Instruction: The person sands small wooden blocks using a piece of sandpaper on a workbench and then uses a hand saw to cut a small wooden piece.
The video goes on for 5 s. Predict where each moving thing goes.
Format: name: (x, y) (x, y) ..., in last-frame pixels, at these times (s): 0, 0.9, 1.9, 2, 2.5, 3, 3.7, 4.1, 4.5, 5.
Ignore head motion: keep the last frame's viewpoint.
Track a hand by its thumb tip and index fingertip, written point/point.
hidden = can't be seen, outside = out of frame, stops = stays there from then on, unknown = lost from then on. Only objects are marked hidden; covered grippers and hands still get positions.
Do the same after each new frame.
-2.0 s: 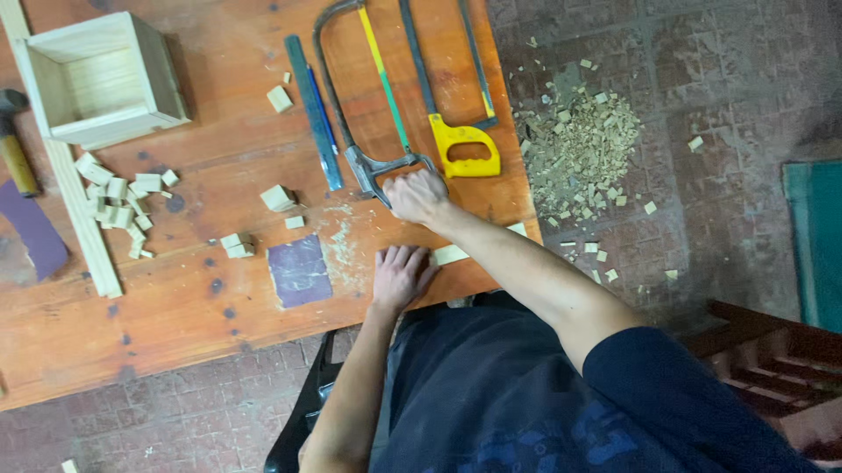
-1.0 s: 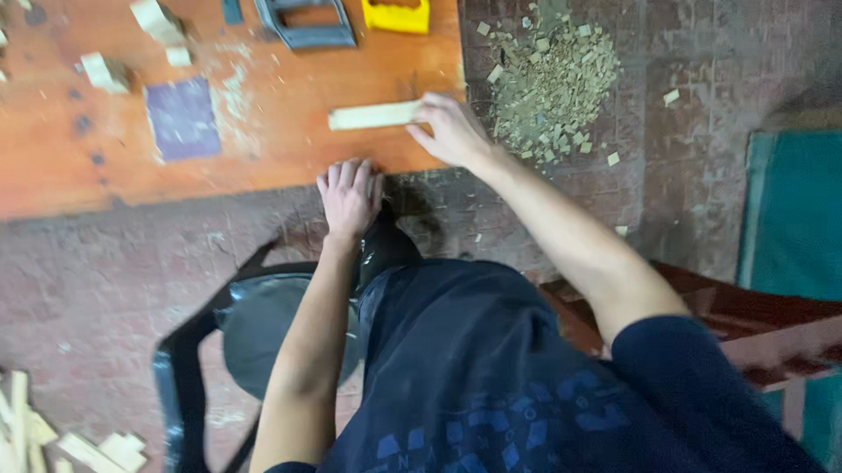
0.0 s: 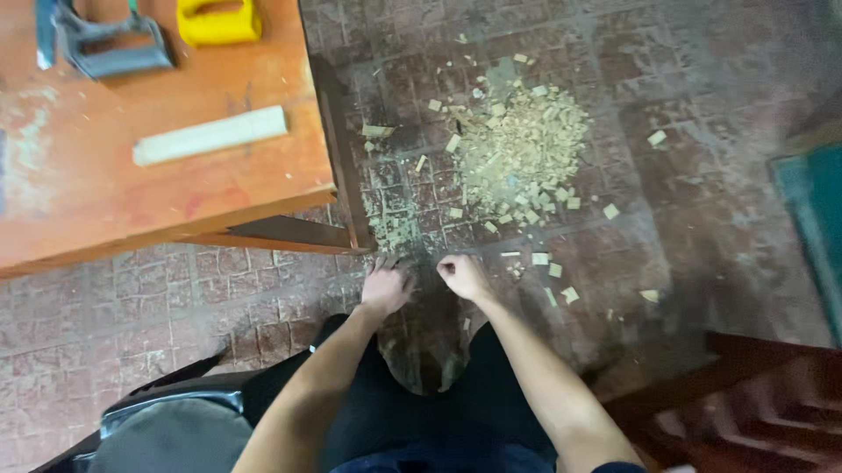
small wooden block: hidden (399, 199) (465, 192) (472, 182) (465, 184) (387, 184) (89, 234) outside outside outside
left hand: (421, 275)/(406, 280) (406, 225)/(402, 224) (461, 192)/(463, 183) (470, 188)/(470, 176) (459, 177)/(462, 175) (357, 165)/(364, 183) outside/(17, 212) outside outside outside
right hand: (439, 268)/(437, 265) (440, 247)/(444, 246) (461, 212)/(466, 206) (476, 191)/(479, 184) (462, 190)/(465, 184) (380, 185)/(378, 175) (40, 242)/(88, 216) outside outside outside

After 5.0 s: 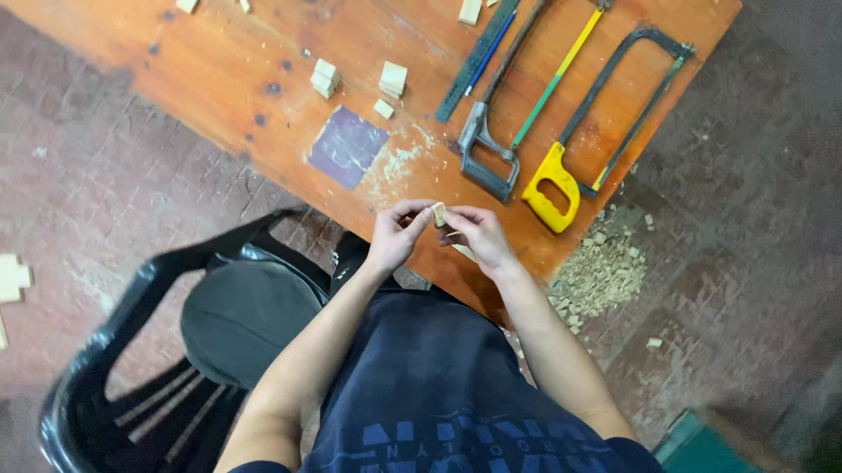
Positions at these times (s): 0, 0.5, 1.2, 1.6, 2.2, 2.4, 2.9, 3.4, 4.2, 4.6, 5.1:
small wooden block: (438, 214) (371, 162) (355, 158) (351, 168) (355, 139) (361, 144) (357, 138) (343, 151) (342, 154) (355, 149) (346, 139)
left hand: (434, 210)/(436, 202) (329, 156)/(333, 134) (331, 177)/(340, 133) (325, 179)/(338, 132) (328, 171)/(336, 125) (331, 162)/(338, 123) (329, 169)/(339, 121) stops
right hand: (443, 215)/(440, 215) (369, 169)/(372, 155) (355, 166)/(358, 168) (354, 176)/(359, 177) (350, 146)/(362, 138) (359, 149)/(367, 143) (354, 142)/(359, 134) (342, 155)/(342, 148) (345, 161)/(343, 153) (353, 157)/(355, 149) (347, 147)/(345, 139)

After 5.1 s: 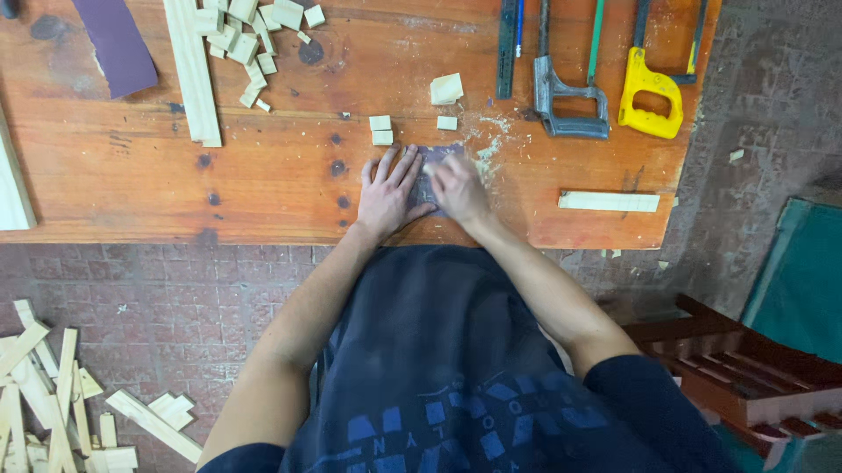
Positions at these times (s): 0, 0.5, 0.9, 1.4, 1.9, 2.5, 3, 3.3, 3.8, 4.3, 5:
small wooden block: (429, 169) (439, 184) (439, 182) (431, 169) (434, 187) (429, 172) (431, 193) (429, 182) (438, 184) (441, 178) (444, 181)
right hand: (434, 176)/(429, 170) (443, 190)/(439, 184) (445, 187)/(439, 181) (433, 176)/(430, 170) (437, 194)/(434, 189) (431, 176)/(428, 173) (433, 198)/(429, 194) (432, 189)/(428, 183) (439, 192)/(442, 180) stops

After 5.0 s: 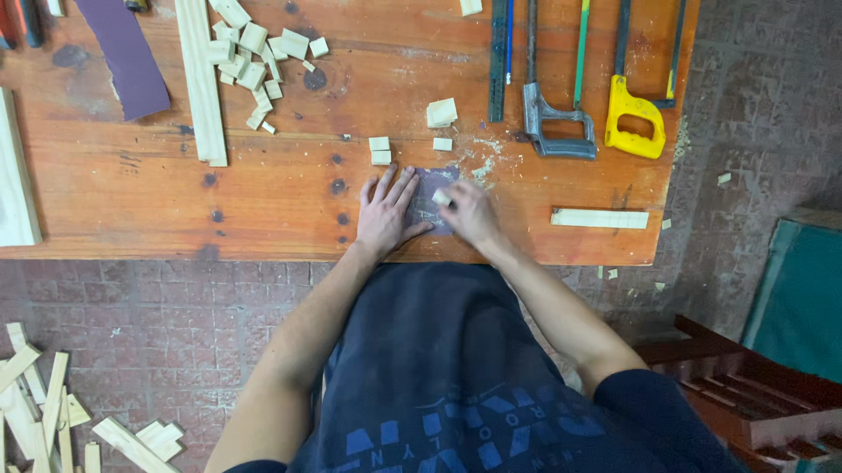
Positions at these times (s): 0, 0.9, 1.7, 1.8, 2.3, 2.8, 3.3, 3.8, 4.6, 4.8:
small wooden block: (441, 198) (422, 196) (427, 208) (442, 185) (421, 201) (440, 196) (425, 183) (431, 207) (446, 188) (435, 183)
right hand: (442, 207)/(440, 195) (423, 206)/(419, 197) (429, 212)/(426, 202) (441, 195)/(438, 183) (422, 211)/(417, 201) (443, 204)/(441, 197) (426, 190)/(423, 182) (433, 214)/(429, 210) (451, 197)/(447, 189) (435, 194)/(432, 178)

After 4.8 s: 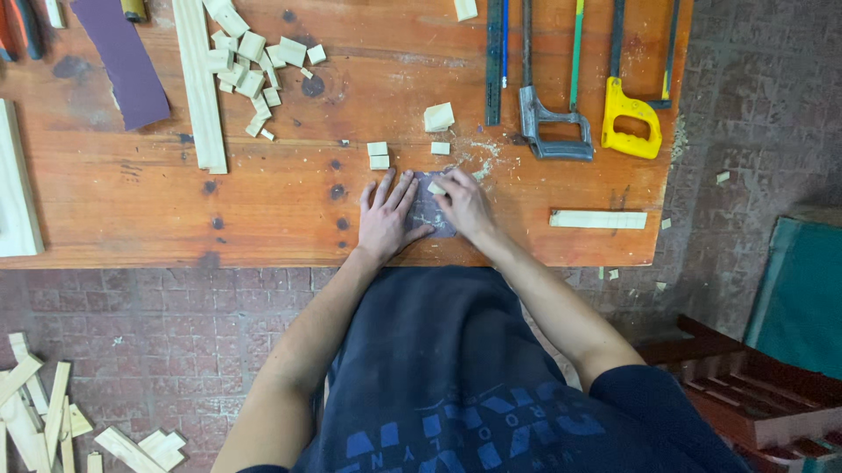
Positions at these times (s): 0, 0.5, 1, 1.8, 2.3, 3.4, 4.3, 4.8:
small wooden block: (435, 188) (435, 185) (422, 204) (435, 208) (437, 183) (432, 183) (448, 200) (450, 178)
right hand: (435, 199)/(432, 184) (440, 190)/(433, 183) (423, 209)/(419, 206) (438, 213)/(433, 208) (440, 189)/(433, 186) (435, 190)/(428, 184) (451, 207)/(447, 203) (453, 189)/(450, 184)

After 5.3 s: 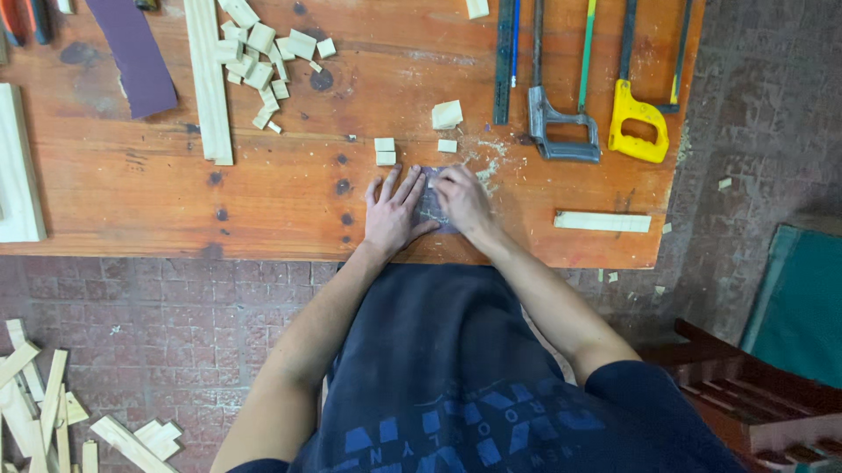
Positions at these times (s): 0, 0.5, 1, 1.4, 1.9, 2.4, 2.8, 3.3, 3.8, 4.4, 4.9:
small wooden block: (433, 181) (437, 196) (438, 213) (435, 212) (441, 188) (448, 178) (442, 180) (440, 201) (447, 174) (457, 180) (451, 171)
right hand: (436, 189)/(432, 186) (440, 203)/(434, 198) (441, 218)/(438, 216) (437, 216)/(434, 214) (444, 198)/(444, 188) (447, 187)/(447, 176) (441, 189)/(441, 177) (440, 210)/(438, 200) (449, 185)/(448, 175) (454, 194)/(455, 182) (453, 181)/(453, 173)

